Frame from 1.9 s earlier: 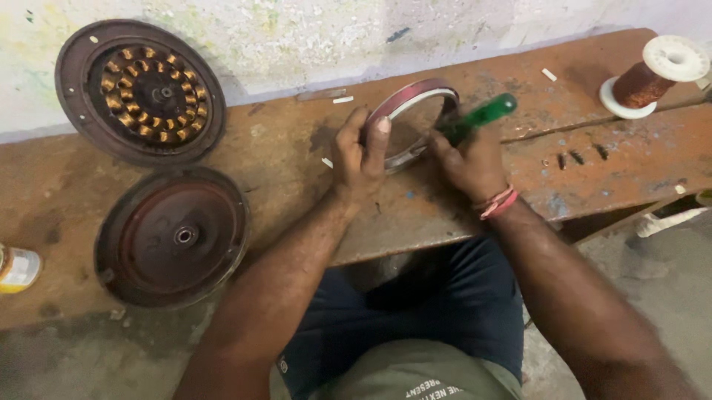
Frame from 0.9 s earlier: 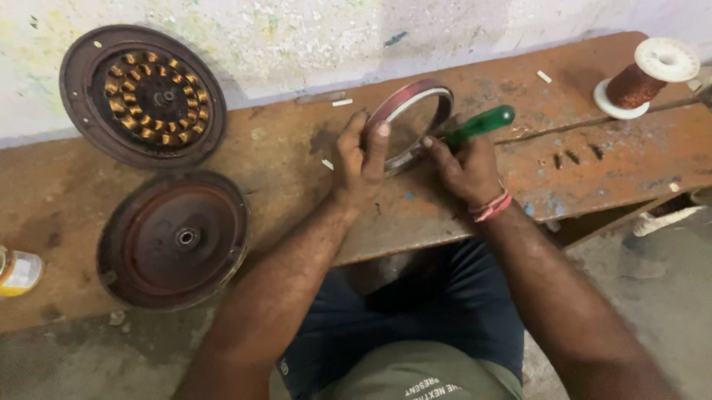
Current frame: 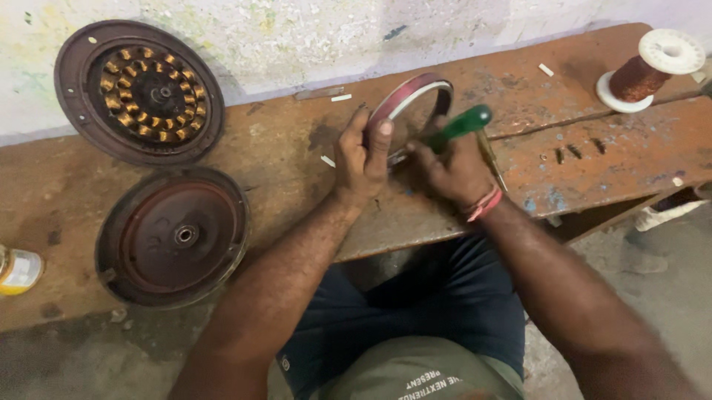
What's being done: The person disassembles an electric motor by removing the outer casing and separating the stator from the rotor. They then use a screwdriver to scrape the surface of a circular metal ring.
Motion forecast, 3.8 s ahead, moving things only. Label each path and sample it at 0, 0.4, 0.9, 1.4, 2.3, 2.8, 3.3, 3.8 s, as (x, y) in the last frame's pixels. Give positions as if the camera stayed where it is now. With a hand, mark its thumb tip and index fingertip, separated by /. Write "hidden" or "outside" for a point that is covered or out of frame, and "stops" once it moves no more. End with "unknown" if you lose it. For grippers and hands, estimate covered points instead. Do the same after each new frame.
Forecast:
green-handled screwdriver: (447, 132) (447, 128) (441, 137) (444, 139) (464, 115) (455, 111) (457, 114) (453, 117)

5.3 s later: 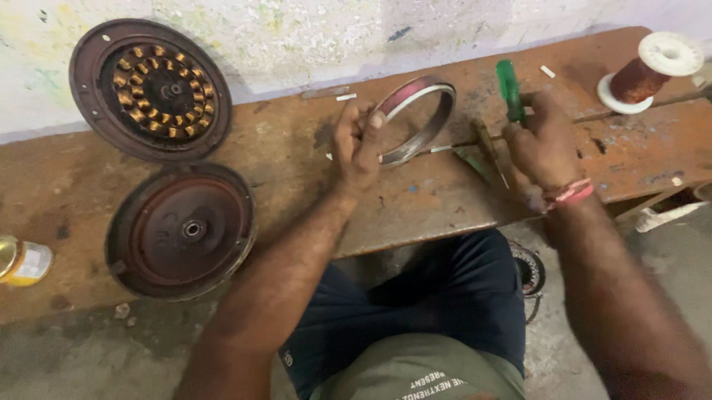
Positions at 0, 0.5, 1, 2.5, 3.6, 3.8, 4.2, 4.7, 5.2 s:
green-handled screwdriver: (514, 107) (501, 113) (502, 133) stops
left hand: (381, 118)/(380, 120) (379, 114)/(382, 125) (390, 117)/(385, 131) (391, 105)/(382, 127) (398, 105)/(391, 115) stops
right hand: (508, 127)/(512, 107) (499, 133)/(511, 127) (435, 168)/(437, 159) (420, 160)/(414, 151) (433, 162)/(427, 144) (400, 170)/(397, 163) (434, 161)/(422, 142) (436, 157)/(427, 141) (437, 159)/(428, 141)

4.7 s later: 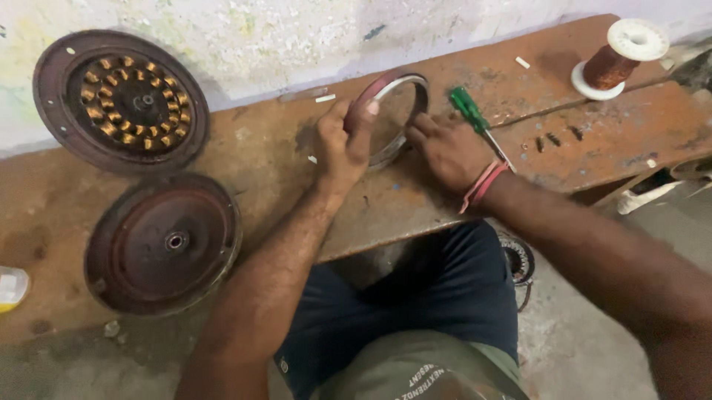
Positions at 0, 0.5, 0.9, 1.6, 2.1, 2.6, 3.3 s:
right hand: (415, 153)/(405, 139) (417, 156)/(407, 138) (399, 167)/(390, 154) (414, 161)/(399, 135) (412, 156)/(408, 145) (414, 155)/(406, 142) (393, 167)/(386, 145)

